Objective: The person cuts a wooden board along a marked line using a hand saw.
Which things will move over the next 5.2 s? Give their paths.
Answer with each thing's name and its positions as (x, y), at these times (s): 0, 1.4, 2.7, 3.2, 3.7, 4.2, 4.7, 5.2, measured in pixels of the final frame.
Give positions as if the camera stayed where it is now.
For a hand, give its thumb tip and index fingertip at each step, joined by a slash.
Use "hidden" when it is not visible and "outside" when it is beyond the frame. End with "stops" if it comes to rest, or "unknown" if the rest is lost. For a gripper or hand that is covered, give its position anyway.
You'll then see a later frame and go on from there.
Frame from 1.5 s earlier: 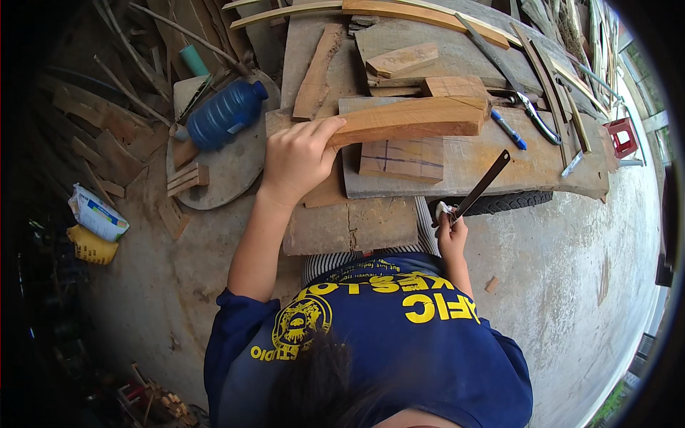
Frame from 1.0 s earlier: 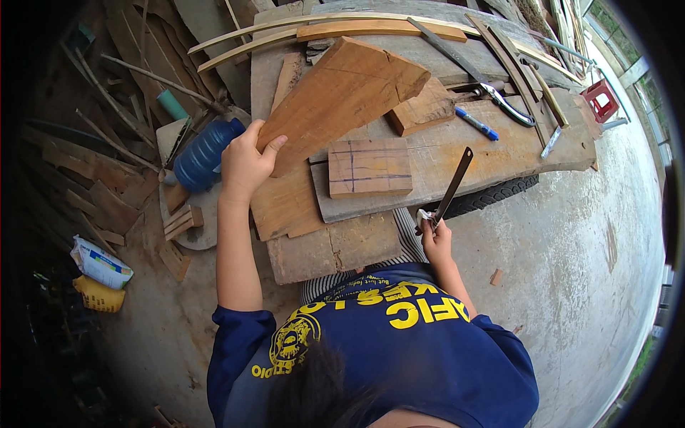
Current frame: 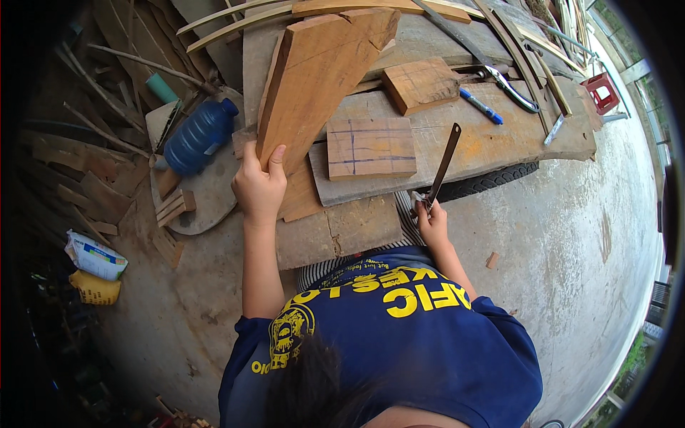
tapered orange-brown wooden board: (318, 79) (351, 140) (346, 145) (349, 142) stops
hacksaw blade with cloth-wrapped handle: (439, 179) (428, 152) (433, 192) (422, 139) (432, 164) (446, 197) (421, 133) (434, 163)
left hand: (284, 144)/(264, 148) (357, 116)/(340, 107) (360, 84)/(349, 90) (363, 81)/(355, 87) (361, 83)/(353, 83) (359, 85)/(353, 85) (372, 83)/(357, 85) (373, 86)/(374, 78)
right hand: (418, 202)/(419, 202) (432, 192)/(437, 185) (445, 237)/(446, 228) (437, 179)/(439, 178) (445, 199)/(448, 200) (457, 234)/(460, 235) (435, 171)/(438, 172) (446, 198)/(447, 199)

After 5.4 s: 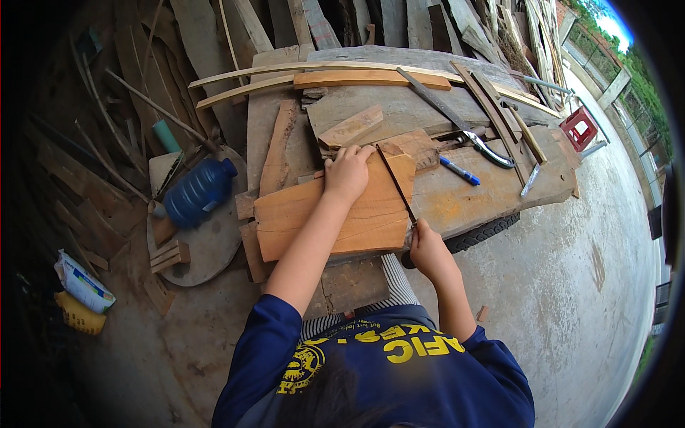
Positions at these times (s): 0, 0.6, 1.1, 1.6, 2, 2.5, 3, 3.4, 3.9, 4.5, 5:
left hand: (363, 161)/(371, 150) (364, 160)/(385, 156) (369, 161)/(383, 156) (368, 158)/(379, 154) (367, 157)/(377, 156) (370, 159)/(382, 157) stops

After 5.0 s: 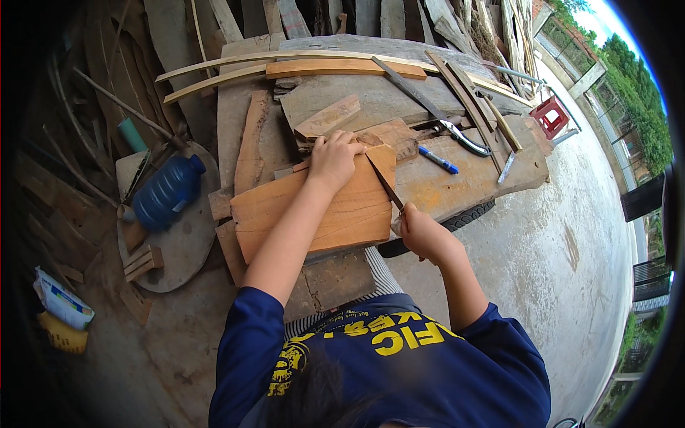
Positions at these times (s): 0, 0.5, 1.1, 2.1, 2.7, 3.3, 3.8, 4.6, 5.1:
hacksaw blade with cloth-wrapped handle: (395, 199) (395, 198) (395, 199) (401, 205) (385, 192) (392, 244) (391, 227) (390, 222) (396, 235)
left hand: (355, 151)/(362, 151) (356, 150)/(363, 151) (355, 150)/(363, 151) (346, 145)/(347, 144) (338, 143)/(330, 149) (339, 144)/(331, 151) (334, 141)/(325, 146) stops
right hand: (403, 221)/(409, 224) (404, 221)/(409, 224) (403, 219)/(408, 224) (410, 233)/(417, 234) (392, 225)/(397, 224) (393, 276)/(398, 272) (395, 260)/(401, 258) (396, 258)/(401, 255) (396, 271)/(400, 266)

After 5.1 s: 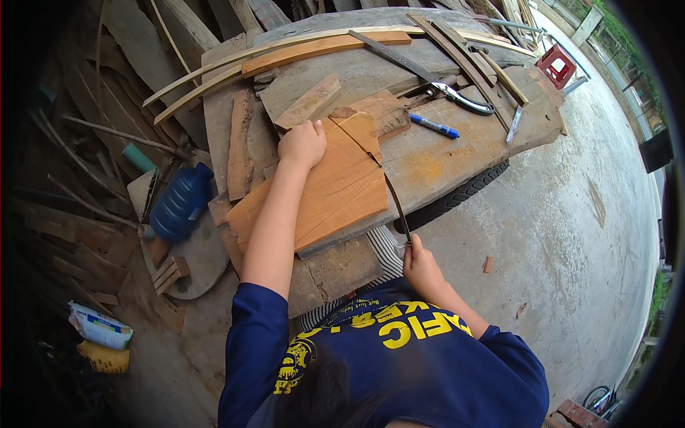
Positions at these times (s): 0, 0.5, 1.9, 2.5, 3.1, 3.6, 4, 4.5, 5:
hacksaw blade with cloth-wrapped handle: (400, 212) (375, 176) (389, 188) (388, 201) (396, 222) (387, 196) (399, 221) (409, 219) (409, 213)
left hand: (318, 122)/(309, 134) (330, 126)/(321, 137) (317, 125)/(313, 139) (323, 125)/(318, 138) stops
right hand: (405, 250)/(409, 244) (382, 212)/(388, 208) (402, 220)/(405, 217) (401, 233)/(406, 232) (401, 257)/(404, 250) (395, 228)/(399, 224) (413, 261)/(418, 251) (433, 261)/(429, 233) (436, 260)/(422, 246)

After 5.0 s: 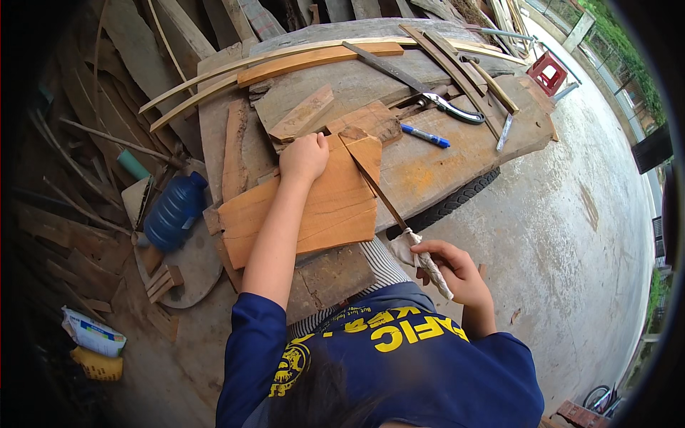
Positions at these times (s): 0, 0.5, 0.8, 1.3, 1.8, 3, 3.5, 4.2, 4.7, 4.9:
hacksaw blade with cloth-wrapped handle: (400, 221) (400, 214) (402, 212) (388, 204) (389, 210) (397, 216) (386, 212) (384, 191) (389, 197) (398, 218)
right hand: (428, 266)/(414, 253) (417, 252)/(413, 240) (435, 256)/(427, 255) (421, 235)/(410, 246) (420, 245)/(412, 255) (420, 242)/(416, 256) (410, 241)/(408, 254) (407, 219)/(403, 231) (425, 230)/(418, 243) (433, 261)/(426, 270)

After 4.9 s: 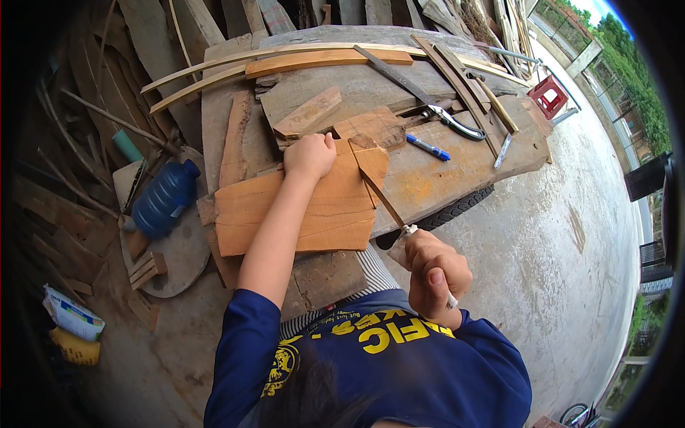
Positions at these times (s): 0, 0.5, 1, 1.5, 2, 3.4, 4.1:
hacksaw blade with cloth-wrapped handle: (404, 226) (398, 222) (400, 222) (399, 222) (387, 202) (388, 209) (396, 215)
right hand: (437, 271)/(425, 279) (430, 255)/(421, 265) (427, 251)/(417, 262) (416, 253)/(411, 263) (408, 228)/(403, 240) (405, 241)/(402, 252) (417, 243)/(412, 257)

